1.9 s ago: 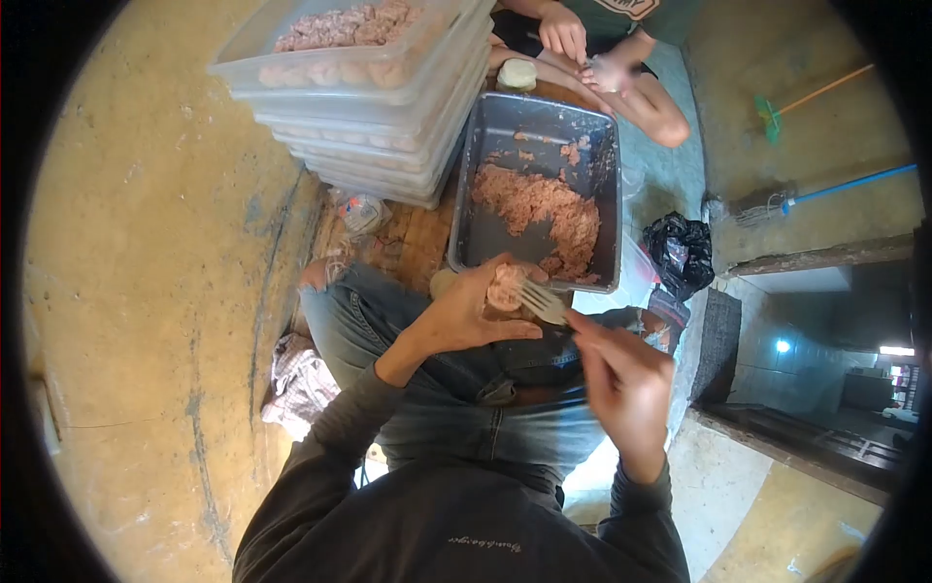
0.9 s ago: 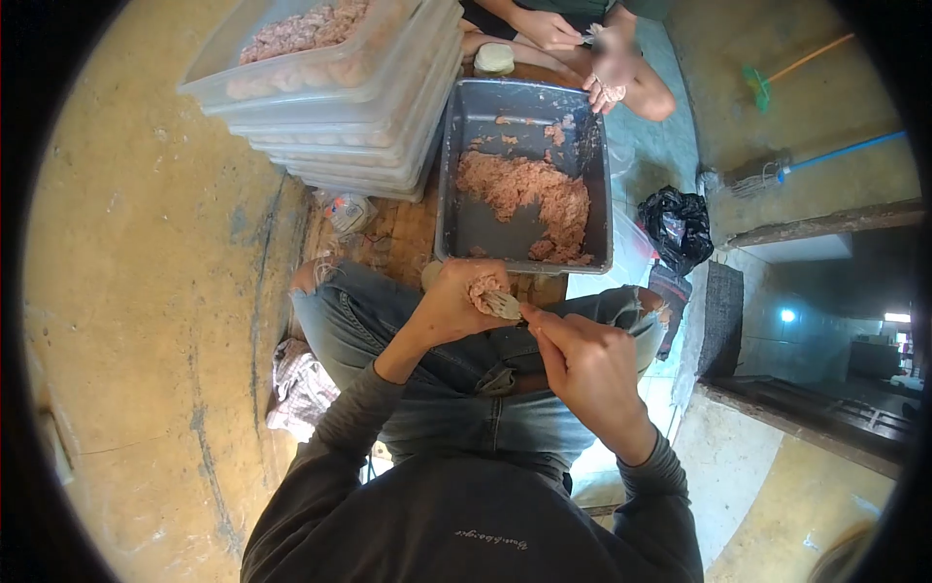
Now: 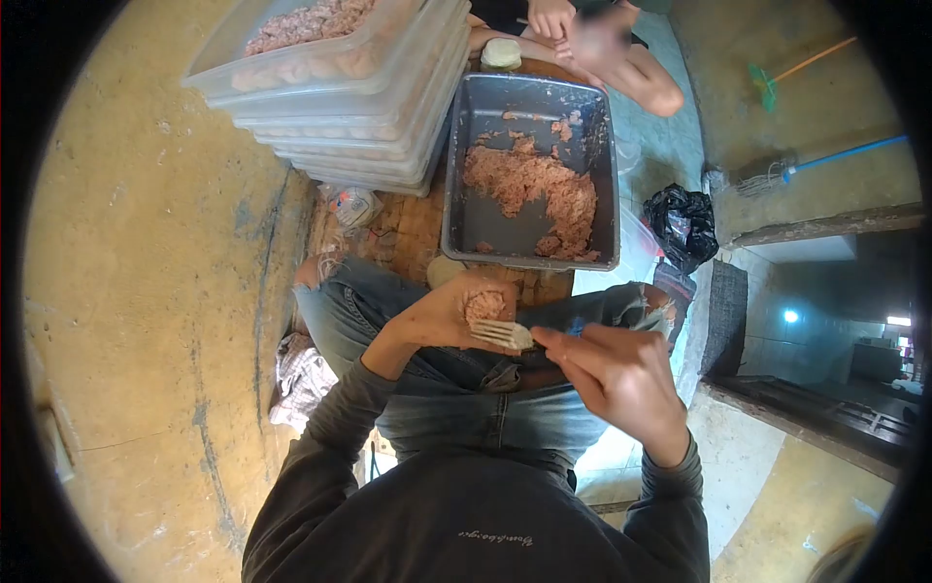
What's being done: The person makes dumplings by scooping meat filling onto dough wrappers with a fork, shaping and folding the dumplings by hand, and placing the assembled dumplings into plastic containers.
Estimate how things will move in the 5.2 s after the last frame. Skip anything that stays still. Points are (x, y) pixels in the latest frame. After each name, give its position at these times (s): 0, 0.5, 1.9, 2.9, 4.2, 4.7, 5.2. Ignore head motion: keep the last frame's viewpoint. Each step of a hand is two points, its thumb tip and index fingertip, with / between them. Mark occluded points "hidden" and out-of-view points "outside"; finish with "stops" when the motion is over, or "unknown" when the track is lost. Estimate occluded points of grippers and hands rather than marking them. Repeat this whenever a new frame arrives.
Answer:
metal fork with dark handle: (521, 338) (537, 327) (548, 317) (629, 316) (613, 310) (614, 311) (626, 250)
meat-filled dumpling: (485, 306) (495, 308) (491, 290) outside (222, 61) (231, 64) hidden
left hand: (512, 353)/(503, 325) (530, 335)/(528, 308) (539, 303)/(515, 292) (265, 29)/outside (232, 67)/(240, 63) (229, 70)/(242, 59) (480, 317)/(486, 306)
right hand: (566, 348)/(550, 326) (564, 348)/(556, 323) (573, 339)/(579, 332) (632, 328)/(623, 332) (622, 330)/(617, 329) (624, 330)/(617, 329) (639, 271)/(640, 265)

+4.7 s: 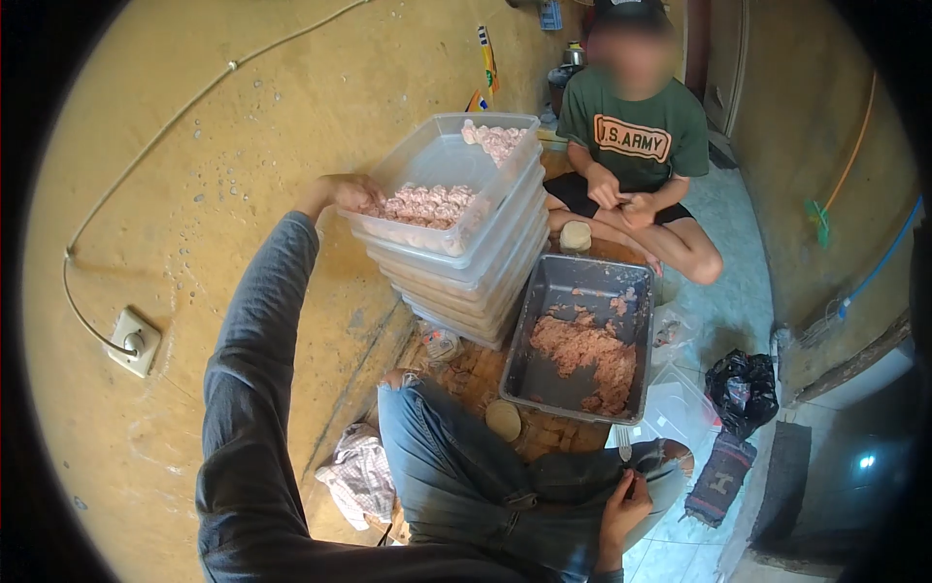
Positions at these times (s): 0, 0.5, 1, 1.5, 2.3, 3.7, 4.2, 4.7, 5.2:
metal fork with dark handle: (626, 456) (629, 399) (553, 363) hidden hidden (532, 416) (538, 406) (607, 385) (580, 418)
round dumpling wrapper with meat filling: hidden hidden hidden hidden (473, 403) (495, 385) (506, 379) (533, 377) (553, 394)
left hand: (371, 214)/(380, 207) (502, 431)/(509, 425) (511, 433)/(522, 419) (518, 445)/(519, 441) (470, 387)/(485, 390) (480, 365)/(508, 359) (505, 371)/(523, 351) (524, 369)/(543, 356) (544, 381)/(569, 369)
right hand: (632, 472)/(628, 473) (638, 416)/(640, 412) (561, 367)/(567, 367) (558, 338)/(562, 342) (551, 348)/(555, 348) (547, 441)/(540, 418) (542, 426)/(544, 412) (613, 403)/(614, 394) (583, 440)/(586, 436)

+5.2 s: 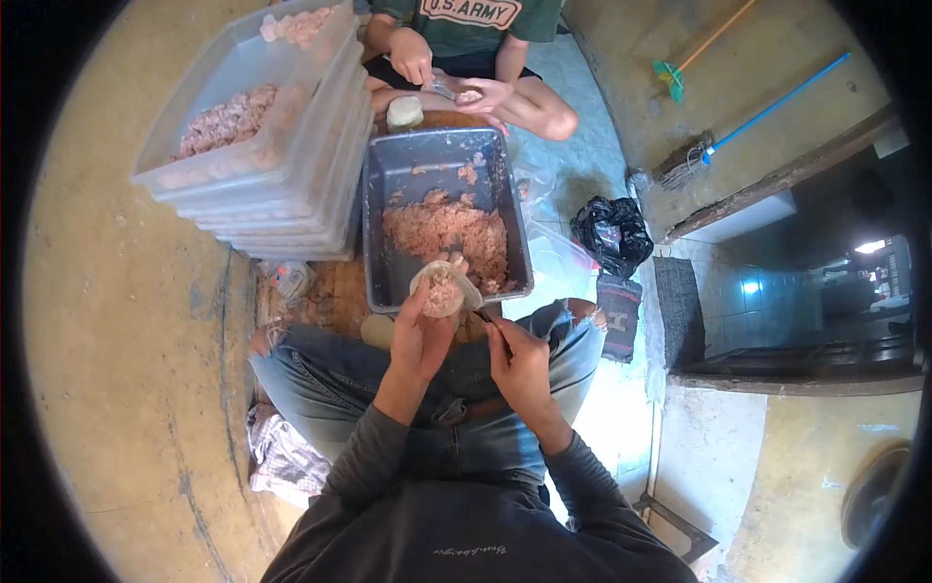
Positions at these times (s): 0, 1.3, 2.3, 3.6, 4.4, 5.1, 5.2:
metal fork with dark handle: (479, 308) (448, 321) (509, 286) hidden (450, 332) (428, 319) (412, 305)
round dumpling wrapper with meat filling: (438, 291) (425, 288) (428, 289) (427, 287) (403, 319) (377, 314) (377, 288)
left hand: (424, 281)/(445, 258) (407, 285)/(427, 263) (412, 286)/(434, 262) (402, 281)/(431, 267) (425, 322)/(416, 302) (409, 304)/(398, 268) (401, 285)/(396, 263)
right hand: (492, 331)/(494, 326) (461, 333)/(465, 336) (518, 303)/(517, 307) (466, 321)/(469, 324) (467, 342)/(477, 350) (461, 338)/(457, 351) (438, 323)/(439, 331)

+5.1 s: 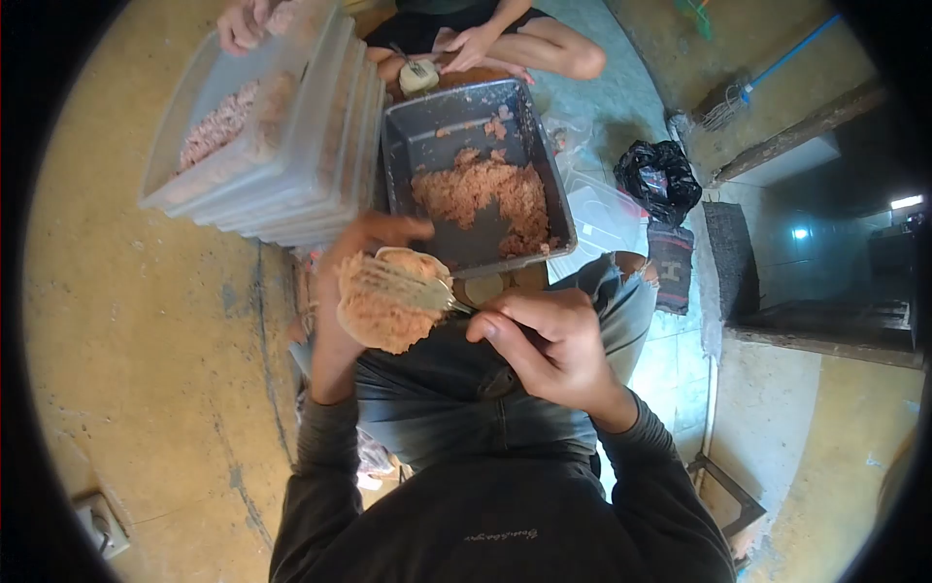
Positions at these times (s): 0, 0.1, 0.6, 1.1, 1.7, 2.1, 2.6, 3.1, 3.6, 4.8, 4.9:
metal fork with dark handle: (444, 300) (434, 282) (508, 300) (479, 307) (470, 310) (479, 281) (462, 298) (474, 297) (467, 304) (494, 242) (541, 243)
round dumpling wrapper with meat filling: (390, 299) (397, 266) (447, 305) (432, 298) (416, 287) (407, 271) (417, 283) (426, 288) (439, 294) (431, 259) (434, 262)
left hand: (423, 284)/(409, 245) (422, 260)/(415, 236) (471, 293)/(496, 264) (485, 323)/(464, 284) (485, 307)/(447, 267) (442, 271)/(443, 241) (463, 306)/(473, 267) (463, 296)/(453, 280) (465, 310)/(451, 296) (457, 251)/(432, 247) (464, 262)/(444, 247)
right hand: (482, 319)/(480, 333) (464, 298)/(467, 307) (515, 311)/(507, 320) (493, 321)/(491, 321) (477, 323)/(480, 326) (503, 300)/(511, 304) (485, 315)/(490, 310) (492, 303)/(512, 312) (484, 308)/(507, 316) (510, 266)/(506, 274) (553, 272)/(547, 251)

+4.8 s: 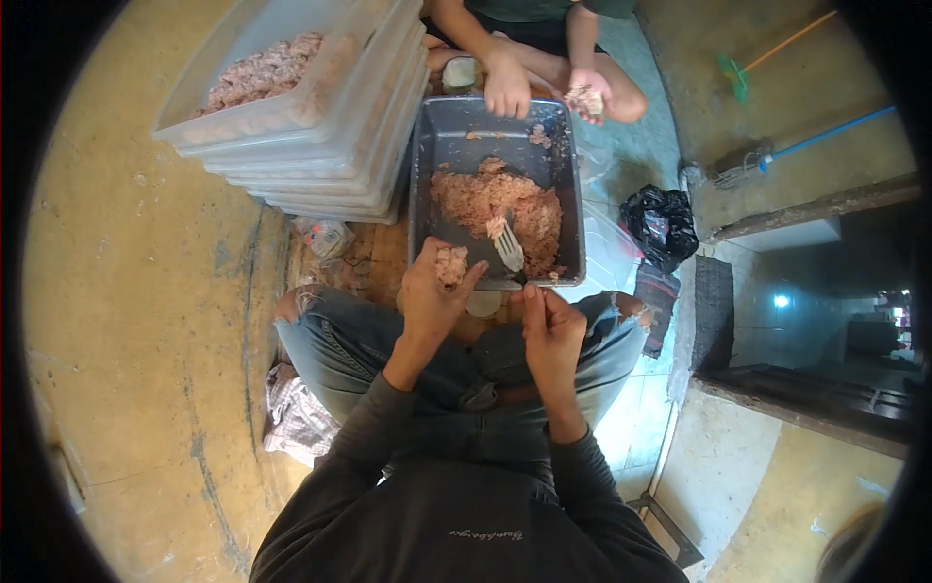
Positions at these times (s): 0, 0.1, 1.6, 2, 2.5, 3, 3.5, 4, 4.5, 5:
metal fork with dark handle: (517, 264) (556, 273) (491, 330) (496, 334) (490, 331) (480, 343) (535, 318) (604, 302) (547, 296) (544, 296)
round dumpling wrapper with meat filling: (450, 265) (451, 269) (444, 319) (451, 314) (448, 309) (443, 315) (445, 298) (413, 241) (184, 69) hidden
left hand: (477, 264)/(453, 253) (480, 275)/(463, 256) (476, 340)/(470, 312) (481, 350)/(483, 291) (497, 330)/(475, 314) (496, 333)/(468, 322) (496, 319)/(469, 258) (437, 281)/(448, 209) (177, 95)/(199, 67) (179, 128)/(194, 124)
right hand: (528, 291)/(521, 297) (562, 302)/(560, 281) (520, 341)/(524, 345) (529, 347)/(542, 357) (528, 351)/(521, 359) (517, 360)/(526, 364) (571, 343)/(566, 352) (617, 306)/(603, 324) (566, 311)/(563, 325) (557, 311)/(560, 318)

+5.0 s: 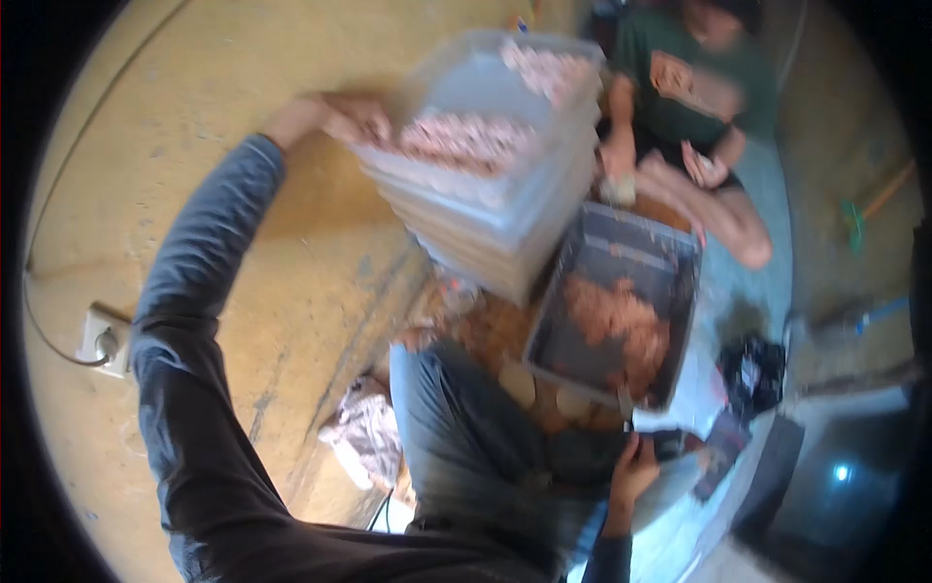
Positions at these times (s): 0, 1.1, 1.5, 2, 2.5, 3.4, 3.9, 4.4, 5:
metal fork with dark handle: (628, 415) (585, 299) (579, 289) (603, 320) (566, 389) (585, 405) (583, 392) (639, 423) (618, 437)
round dough wrapper: hidden hidden (573, 428) (518, 359) (551, 371) (554, 377) (557, 379) (561, 368) (556, 365)
left hand: (369, 147)/(383, 149) (574, 409)/(584, 392) (570, 426)/(570, 424) (519, 350)/(529, 344) (548, 359)/(568, 356) (547, 367)/(564, 346) (566, 382)/(578, 351) (563, 362)/(578, 348) (555, 351)/(573, 344)
right hand: (634, 432)/(633, 438) (592, 299)/(600, 306) (587, 289)/(595, 297) (610, 326)/(614, 331) (578, 393)/(580, 397) (589, 427)/(593, 423) (586, 414)/(590, 405) (640, 442)/(638, 447) (626, 439)/(626, 442)

